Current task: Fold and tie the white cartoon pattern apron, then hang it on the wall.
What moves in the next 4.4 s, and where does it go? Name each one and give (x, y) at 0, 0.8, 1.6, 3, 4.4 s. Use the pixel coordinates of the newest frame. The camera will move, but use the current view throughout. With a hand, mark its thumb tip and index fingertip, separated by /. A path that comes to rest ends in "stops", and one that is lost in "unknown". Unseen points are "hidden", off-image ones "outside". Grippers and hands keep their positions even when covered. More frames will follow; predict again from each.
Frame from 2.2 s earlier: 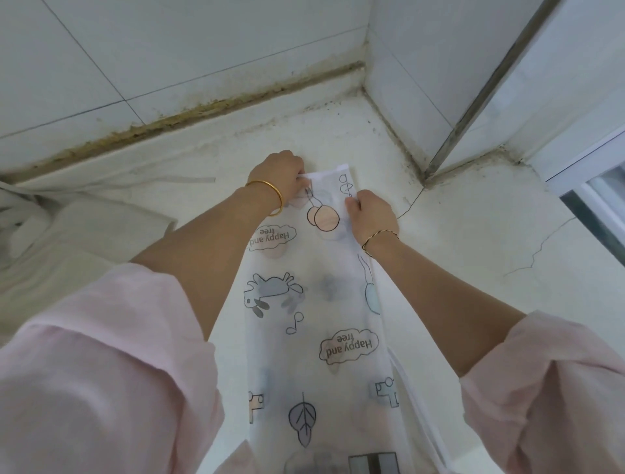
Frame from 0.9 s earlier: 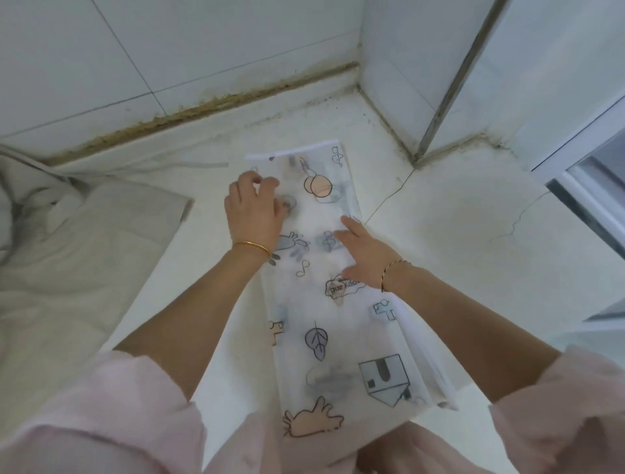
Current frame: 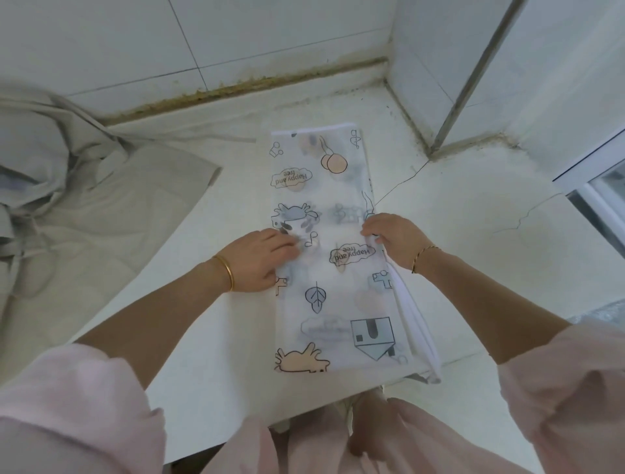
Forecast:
white cartoon pattern apron: (325, 244) (322, 195) (321, 213) (329, 224) (323, 218)
left hand: (270, 266)/(294, 249) (283, 220)/(284, 236) (288, 205)/(269, 221) (329, 210)/(325, 187) (263, 253)/(285, 231)
right hand: (387, 240)/(366, 234) (386, 237)/(374, 239) (356, 232)/(382, 238) (332, 208)/(344, 193) (386, 228)/(356, 211)

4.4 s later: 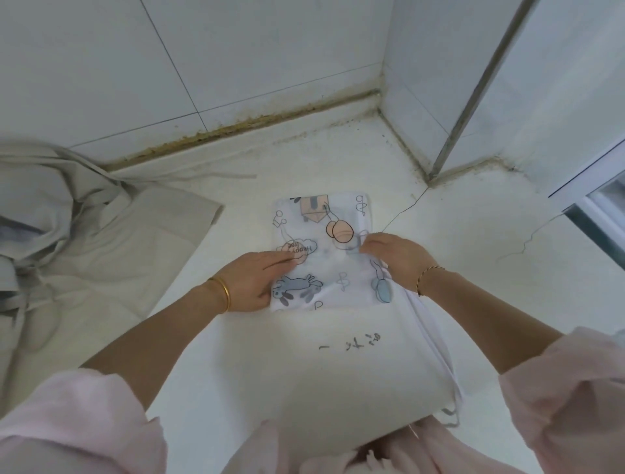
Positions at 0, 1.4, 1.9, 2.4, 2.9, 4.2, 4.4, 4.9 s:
white cartoon pattern apron: (327, 252) (317, 247) (324, 245) (331, 250) (319, 248) (330, 262) (334, 268) (342, 288)
left hand: (269, 291)/(290, 267) (277, 245)/(255, 234) (321, 260)/(327, 221) (323, 261)/(331, 222) (308, 288)/(294, 263) (331, 252)/(324, 246) (337, 268)/(325, 245) (355, 269)/(345, 266)
right hand: (391, 260)/(360, 244) (357, 240)/(369, 252) (406, 203)/(395, 208) (369, 228)/(348, 221) (362, 279)/(353, 252) (344, 248)/(359, 235) (347, 243)/(360, 234) (359, 269)/(364, 277)

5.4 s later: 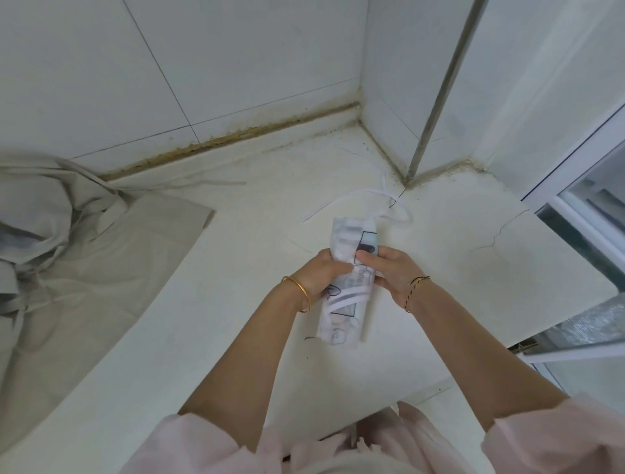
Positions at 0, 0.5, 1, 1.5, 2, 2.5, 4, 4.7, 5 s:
white cartoon pattern apron: (349, 281) (336, 280) (324, 254) (330, 233) (327, 238) (332, 245) (335, 224) (343, 228) (343, 232)
left hand: (355, 272)/(362, 264) (342, 264)/(339, 261) (314, 236)/(315, 237) (319, 218)/(327, 217) (322, 215)/(331, 225) (338, 213)/(347, 225) (322, 191)/(338, 195) (333, 189)/(335, 197) (327, 197)/(315, 220)
right hand: (355, 254)/(355, 255) (377, 232)/(372, 227) (344, 246)/(351, 259) (325, 288)/(319, 304) (379, 227)/(376, 207) (355, 201)/(352, 194) (334, 221)/(326, 225) (332, 235)/(315, 234) (338, 238)/(326, 243)

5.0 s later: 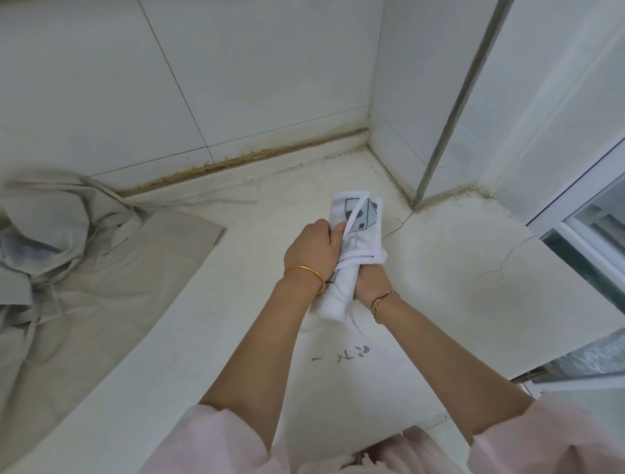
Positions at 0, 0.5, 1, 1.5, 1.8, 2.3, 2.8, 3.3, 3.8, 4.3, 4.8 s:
white cartoon pattern apron: (352, 254) (351, 257) (342, 276) (349, 317) (348, 318) (349, 315) (352, 321) (347, 277) (347, 314) stops
left hand: (338, 220)/(325, 242) (365, 233)/(348, 244) (336, 257)/(343, 257) (335, 310)/(339, 307) (329, 288)/(332, 285) (333, 269)/(341, 265) (325, 373)/(331, 339) (337, 271)/(327, 281) (330, 315)/(322, 330) (344, 304)/(351, 292) (342, 287)/(347, 300)
right hand: (346, 259)/(335, 264) (363, 255)/(365, 267) (364, 241)/(375, 248) (349, 284)/(357, 285) (347, 285)/(351, 282) (351, 283)/(354, 280) (359, 288)/(367, 287) (372, 274)/(376, 281) (339, 315)/(351, 290) (353, 302)/(351, 299) (361, 239)/(355, 244)

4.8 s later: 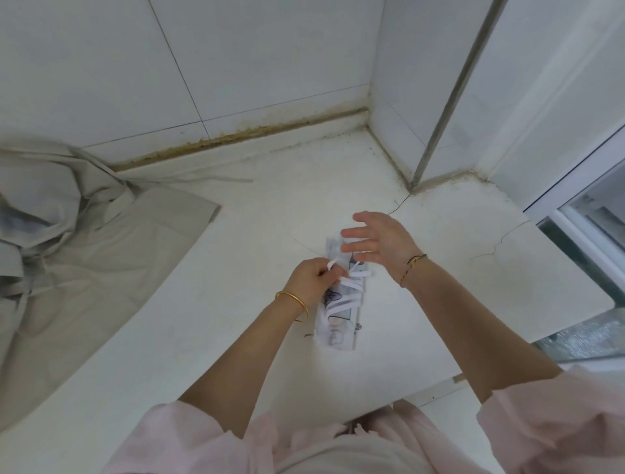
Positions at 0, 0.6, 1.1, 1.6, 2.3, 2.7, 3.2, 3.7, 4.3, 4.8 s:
white cartoon pattern apron: (344, 292) (344, 290) (337, 288) (331, 287) (332, 278) (331, 277) (331, 278) (332, 288) (337, 285) (333, 297)
left hand: (336, 265)/(341, 278) (329, 258)/(339, 268) (325, 252)/(327, 254) (324, 268)/(330, 265) (317, 263)/(311, 272) (293, 262)/(285, 277) (336, 267)/(342, 259) (337, 266)/(338, 266) (326, 278)/(320, 268) (325, 276)/(330, 267)
right hand: (357, 217)/(351, 222) (351, 260)/(342, 260) (338, 273)/(332, 268) (333, 269)/(333, 267) (348, 265)/(345, 271) (359, 255)/(357, 260) (337, 257)/(351, 270) (342, 266)/(341, 263) (344, 286)/(344, 288) (335, 278)/(335, 269)

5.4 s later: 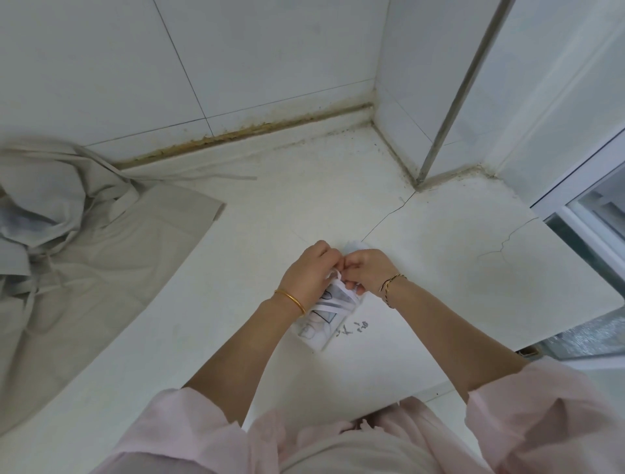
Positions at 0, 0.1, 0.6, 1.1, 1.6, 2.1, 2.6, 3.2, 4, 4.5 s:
white cartoon pattern apron: (334, 296) (334, 296) (335, 296) (345, 294) (535, 217) outside hidden hidden hidden hidden
left hand: (328, 271)/(335, 270) (330, 270)/(334, 268) (312, 281)/(315, 283) (364, 286)/(343, 260) (540, 191)/(523, 192) outside unknown
right hand: (346, 274)/(338, 274) (345, 275)/(338, 272) (350, 276)/(351, 273) (424, 275)/(420, 265) (592, 188)/(506, 197) outside unknown

